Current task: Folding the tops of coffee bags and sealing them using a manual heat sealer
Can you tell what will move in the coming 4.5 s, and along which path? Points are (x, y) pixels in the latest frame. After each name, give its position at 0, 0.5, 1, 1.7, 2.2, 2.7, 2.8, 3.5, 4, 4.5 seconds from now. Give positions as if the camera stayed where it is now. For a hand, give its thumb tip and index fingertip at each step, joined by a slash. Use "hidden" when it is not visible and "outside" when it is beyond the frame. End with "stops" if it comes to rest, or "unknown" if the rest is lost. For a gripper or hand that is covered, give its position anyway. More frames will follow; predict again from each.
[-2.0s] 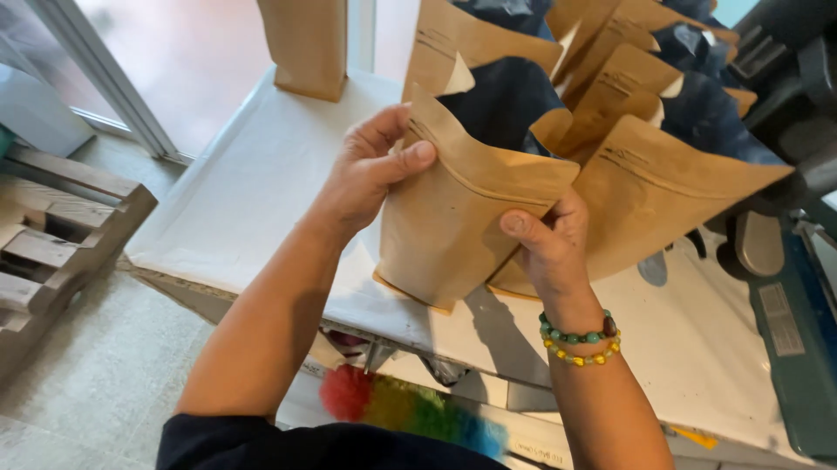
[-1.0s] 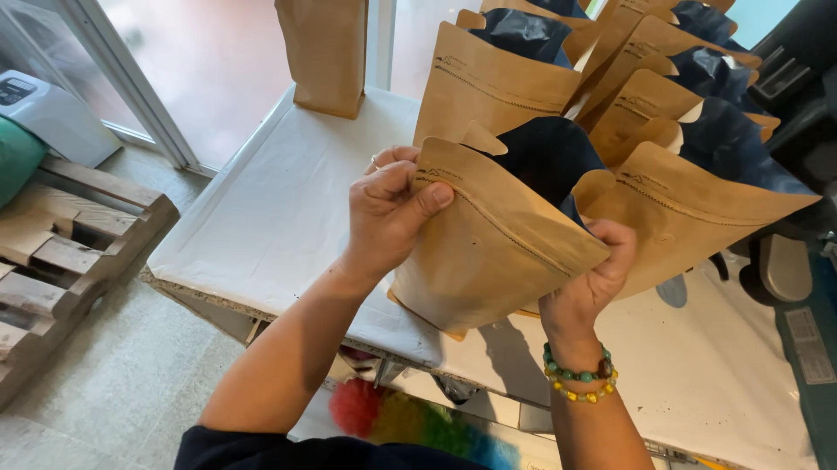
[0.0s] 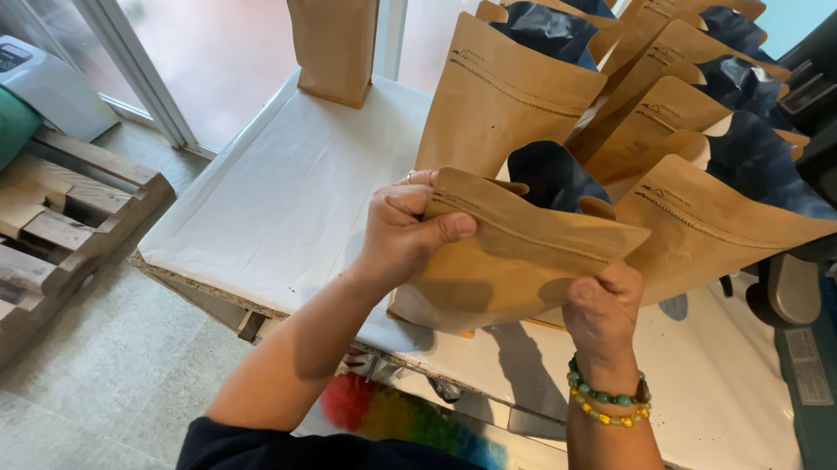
kraft paper coffee bag: (510, 255) (509, 248) (516, 261) (499, 276) (502, 276) (494, 282) (494, 286) (494, 279) (504, 281) (502, 267)
left hand: (481, 222)/(467, 229) (465, 221)/(463, 209) (466, 231)/(439, 252) (447, 220)/(464, 219) (409, 289)/(437, 230) (468, 235)/(431, 244) (471, 238)/(409, 249) (497, 237)/(492, 225) (467, 266)/(432, 265) (470, 258)/(460, 234)
right hand: (567, 279)/(564, 271) (583, 254)/(594, 287) (585, 275)/(607, 329) (591, 239)/(599, 217) (658, 306)/(627, 226) (574, 252)/(562, 274) (573, 259)/(567, 286) (535, 286)/(546, 278) (556, 289)/(559, 295) outside/(522, 450)

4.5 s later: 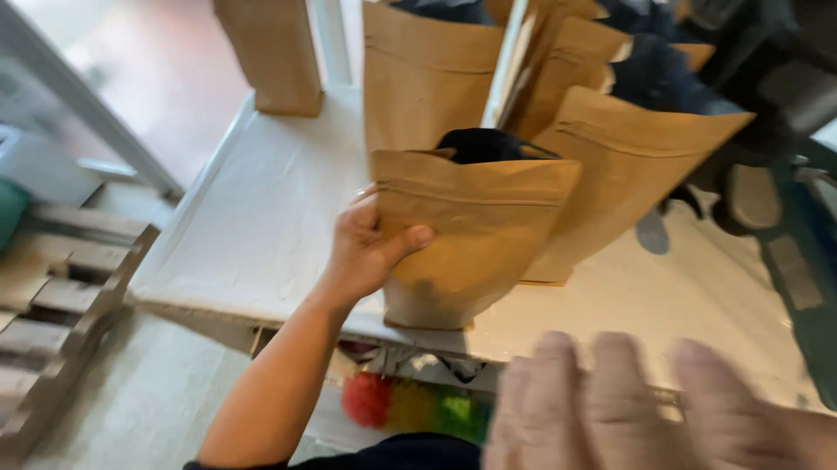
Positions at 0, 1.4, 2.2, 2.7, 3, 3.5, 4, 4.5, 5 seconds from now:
kraft paper coffee bag: (464, 235) (449, 247) (393, 258) (458, 229) (452, 221) (454, 232) (454, 244) (458, 236) (443, 262)
left hand: (432, 232)/(421, 212) (430, 198)/(389, 202) (315, 219)/(385, 176) (379, 272)/(378, 226) (401, 311)/(384, 246) (435, 192)/(420, 154) (420, 213)/(395, 228) (419, 216)/(380, 231) (433, 228)/(417, 150)
right hand: (446, 425)/(477, 383) (503, 200)/(520, 173) (489, 192)/(543, 120) (511, 267)/(468, 234) (424, 302)/(452, 251) (477, 251)/(513, 194) (487, 249)/(503, 252) (510, 218)/(532, 233) (451, 235)/(476, 198)

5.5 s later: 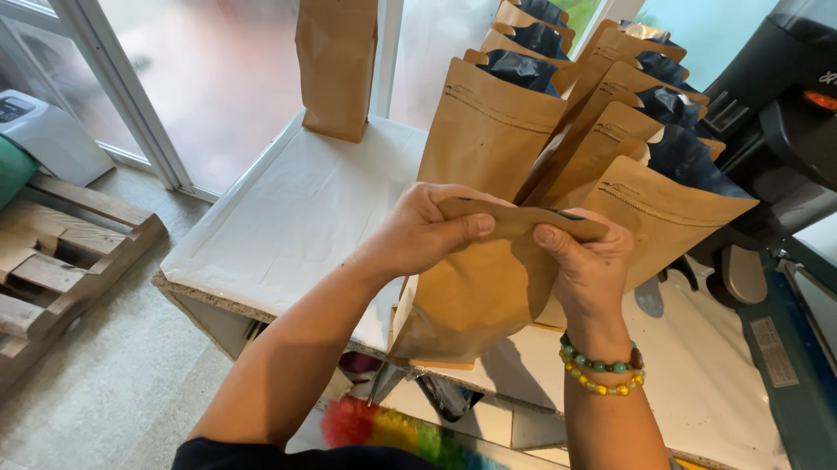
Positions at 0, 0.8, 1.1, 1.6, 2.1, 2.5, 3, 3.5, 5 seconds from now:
kraft paper coffee bag: (481, 277) (481, 269) (496, 248) (489, 255) (481, 268) (483, 265) (484, 263) (476, 280) (779, 341)
teal manual heat sealer: (795, 346) (795, 346) (795, 346) (795, 346) (795, 346) (795, 346) (795, 346) (795, 346) (827, 354)
left hand: (499, 218)/(511, 204) (465, 232)/(459, 245) (488, 272)/(505, 233) (477, 249)/(449, 162) (508, 225)/(503, 207) (458, 227)/(455, 233) (461, 235)/(450, 228) (435, 243)/(434, 247) (767, 275)/(762, 291)
right hand: (533, 229)/(550, 223) (436, 321)/(477, 248) (468, 333)/(473, 280) (529, 260)/(527, 241) (548, 224)/(561, 214) (509, 260)/(514, 242) (492, 278)/(504, 259) (503, 274)/(515, 265) (793, 434)/outside

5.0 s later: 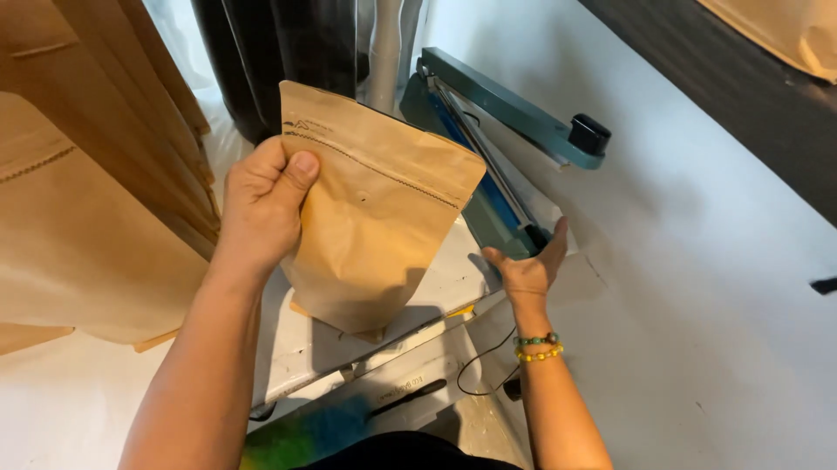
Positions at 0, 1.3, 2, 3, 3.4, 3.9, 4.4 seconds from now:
kraft paper coffee bag: (366, 215) (428, 236) (409, 234) (398, 226) stops
left hand: (309, 150)/(322, 169) (432, 160)/(427, 178) (451, 164)/(449, 172) stops
right hand: (484, 249)/(566, 217) (461, 258)/(460, 247) (478, 232)/(475, 238) (604, 194)/(593, 202) (531, 148)/(540, 187) (530, 171)/(543, 204) (530, 171)/(547, 208)

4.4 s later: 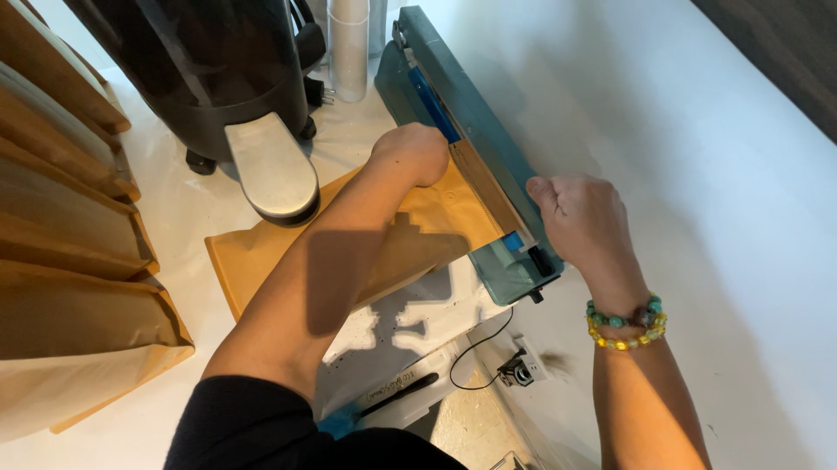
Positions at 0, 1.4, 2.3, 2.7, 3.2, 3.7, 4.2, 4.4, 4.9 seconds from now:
kraft paper coffee bag: (373, 238) (369, 242) (377, 238) (378, 239) (370, 237) (382, 272) (369, 299) (299, 335) (285, 392)
teal manual heat sealer: (473, 150) (468, 150) (463, 151) (464, 152) (466, 154) (488, 159) stops
left hand: (429, 158)/(430, 163) (430, 167)/(433, 167) (430, 168)/(435, 167) (430, 170)/(432, 166) (428, 160)/(428, 159) (451, 188)/(452, 192) (331, 219)/(320, 226) (213, 287)/(222, 256) outside/(336, 447)
right hand: (535, 172)/(554, 216) (511, 190)/(540, 159) (510, 193)/(538, 160) (500, 178)/(546, 151) (515, 177)/(543, 159) (596, 334)/(612, 277) (521, 194)/(523, 167) (406, 140)/(401, 146) (370, 319)/(363, 298)

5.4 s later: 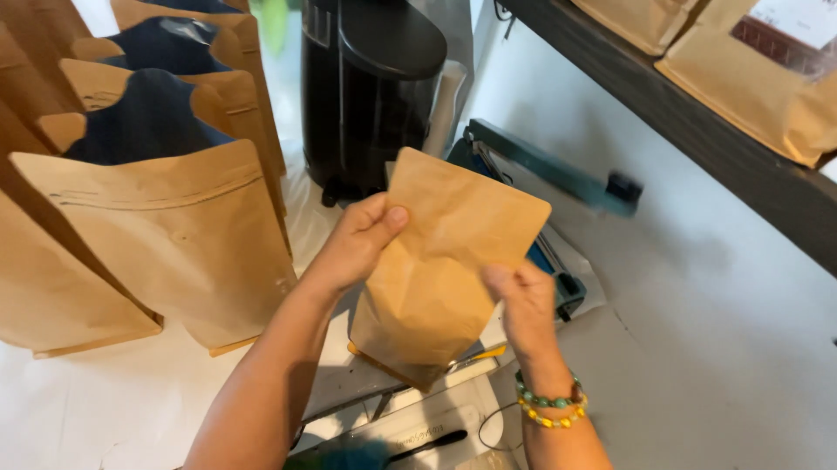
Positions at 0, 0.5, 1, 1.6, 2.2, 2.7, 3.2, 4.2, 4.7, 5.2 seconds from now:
kraft paper coffee bag: (438, 268) (476, 279) (450, 285) (442, 270) (443, 265) (441, 270) stops
teal manual heat sealer: (534, 202) (534, 202) (534, 202) (534, 202) (534, 202) (520, 202) (518, 205) stops
left hand: (416, 209)/(422, 217) (514, 211)/(505, 221) (494, 222)/(488, 233) (485, 209)/(481, 218) (479, 208)/(479, 217) (486, 214)/(484, 219) (487, 217)/(484, 222) stops
right hand: (485, 264)/(487, 276) (527, 309)/(513, 314) (512, 278)/(501, 281) (507, 275)/(496, 285) (618, 240)/(616, 231) (553, 219)/(569, 250) (549, 229)/(570, 261) (547, 224)/(559, 213) (544, 225)/(565, 212) (546, 226)/(570, 212)

